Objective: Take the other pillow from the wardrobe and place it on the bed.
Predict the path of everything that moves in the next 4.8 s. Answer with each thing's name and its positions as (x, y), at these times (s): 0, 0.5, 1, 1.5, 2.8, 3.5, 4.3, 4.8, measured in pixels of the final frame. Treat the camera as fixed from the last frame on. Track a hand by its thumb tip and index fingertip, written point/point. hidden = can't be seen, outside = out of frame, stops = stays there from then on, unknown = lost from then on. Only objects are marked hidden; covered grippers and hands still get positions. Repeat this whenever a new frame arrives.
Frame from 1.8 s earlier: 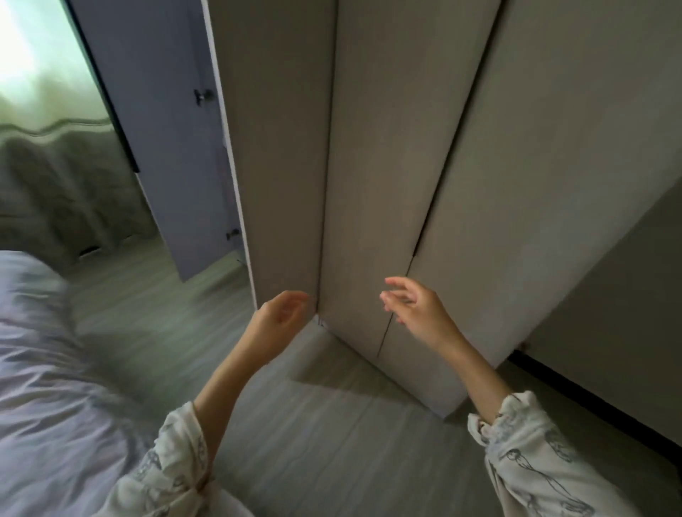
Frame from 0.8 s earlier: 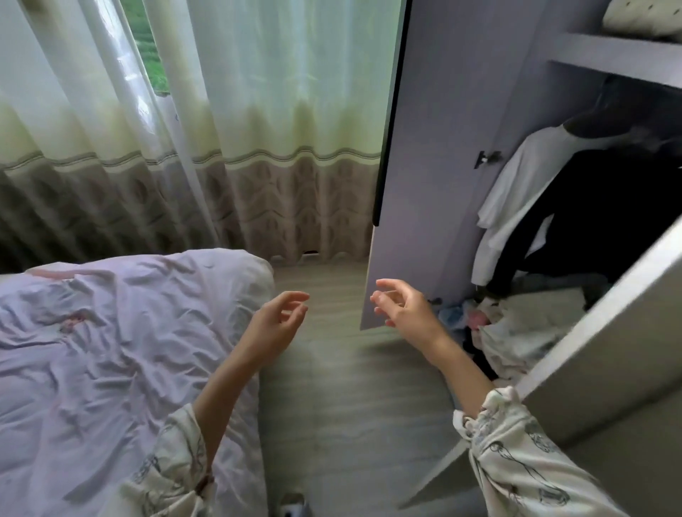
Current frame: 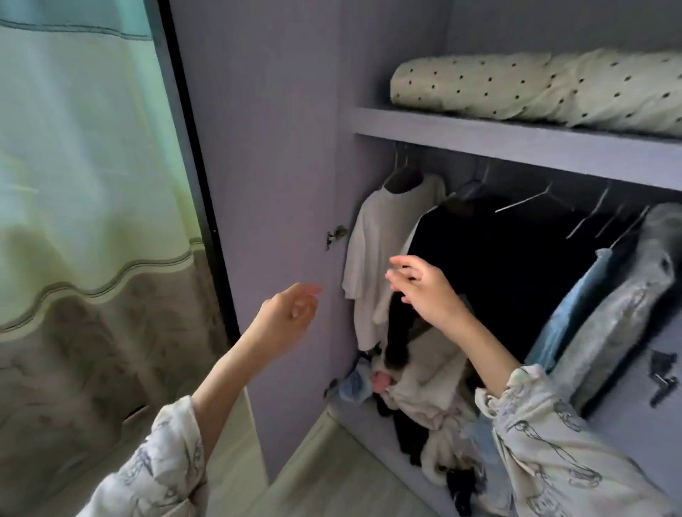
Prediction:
cream polka-dot pillow: (554, 88) (554, 88) (528, 71) (537, 73) (497, 70) (497, 66) (510, 113) (505, 134)
left hand: (310, 301)/(323, 288) (422, 145)/(429, 136) (476, 104)/(489, 58) (480, 105)/(493, 68) (475, 124)/(476, 100) (486, 72)/(493, 32) (480, 116)/(479, 79) (478, 124)/(472, 85)
right hand: (386, 270)/(385, 261) (481, 127)/(484, 116) (516, 107)/(538, 57) (533, 101)/(538, 77) (524, 89)/(538, 77) (494, 127)/(514, 120) (495, 140)/(503, 99) (549, 159)/(576, 120)

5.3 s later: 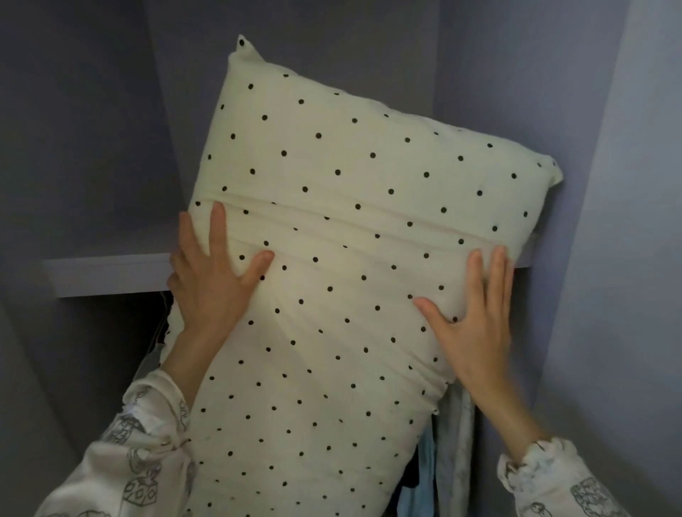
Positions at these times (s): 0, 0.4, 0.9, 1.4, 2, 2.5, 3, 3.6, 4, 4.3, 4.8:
cream polka-dot pillow: (339, 298) (332, 296) (330, 361) outside hidden hidden hidden hidden hidden hidden hidden
left hand: (270, 253)/(215, 206) (272, 257)/(182, 204) (266, 315)/(186, 269) outside/(103, 483) unknown
right hand: (416, 296)/(479, 246) (414, 292)/(490, 269) (417, 331)/(485, 288) (476, 505)/(514, 406) outside unknown

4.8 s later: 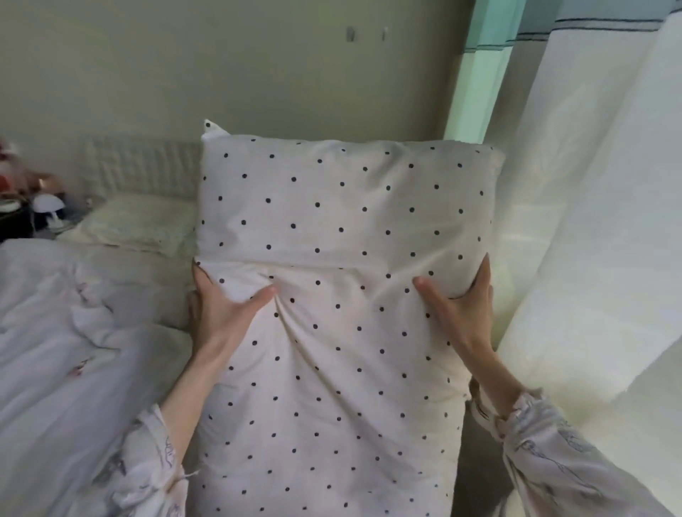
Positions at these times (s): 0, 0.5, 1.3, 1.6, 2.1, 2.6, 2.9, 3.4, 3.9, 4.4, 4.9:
cream polka-dot pillow: (341, 325) (331, 238) (300, 194) (290, 193) (267, 207) (268, 240) (269, 242) (269, 240) (268, 231) (269, 229) (272, 236)
left hand: (275, 283)/(198, 254) (292, 210)/(237, 200) (273, 169)/(238, 167) (268, 168)/(235, 173) (248, 193)/(223, 205) (264, 245)/(246, 253) (268, 258)/(253, 265) (278, 260)/(261, 274) (299, 275)/(284, 274) (290, 275)/(290, 275) (299, 278)/(292, 279)
right hand: (416, 278)/(478, 247) (377, 192)/(411, 172) (325, 153)/(342, 142) (307, 150)/(317, 140) (270, 171)/(275, 158) (277, 222)/(275, 219) (285, 224)/(287, 223) (293, 226)/(293, 226) (319, 234)/(313, 228) (325, 228)/(323, 232) (328, 242)/(325, 237)

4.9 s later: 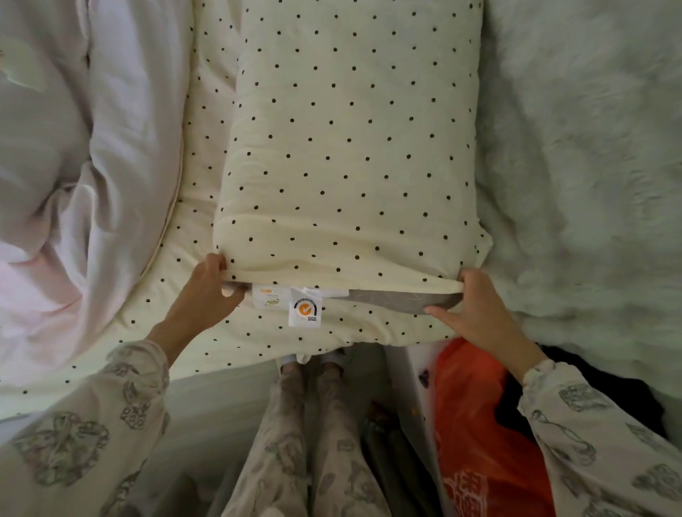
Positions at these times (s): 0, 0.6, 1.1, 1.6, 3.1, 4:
cream polka-dot pillow: (354, 128) (363, 130) (363, 119) (357, 119) (402, 47) (405, 44)
left hand: (240, 288)/(226, 271) (253, 312)/(253, 302) (235, 233)/(234, 240) (276, 107)/(245, 117) (297, 5)/(273, 8) (335, 120)/(299, 115)
right hand: (425, 309)/(452, 284) (473, 296)/(487, 297) (471, 230)/(484, 233) (452, 96)/(464, 119) outside (495, 79)/(517, 95)

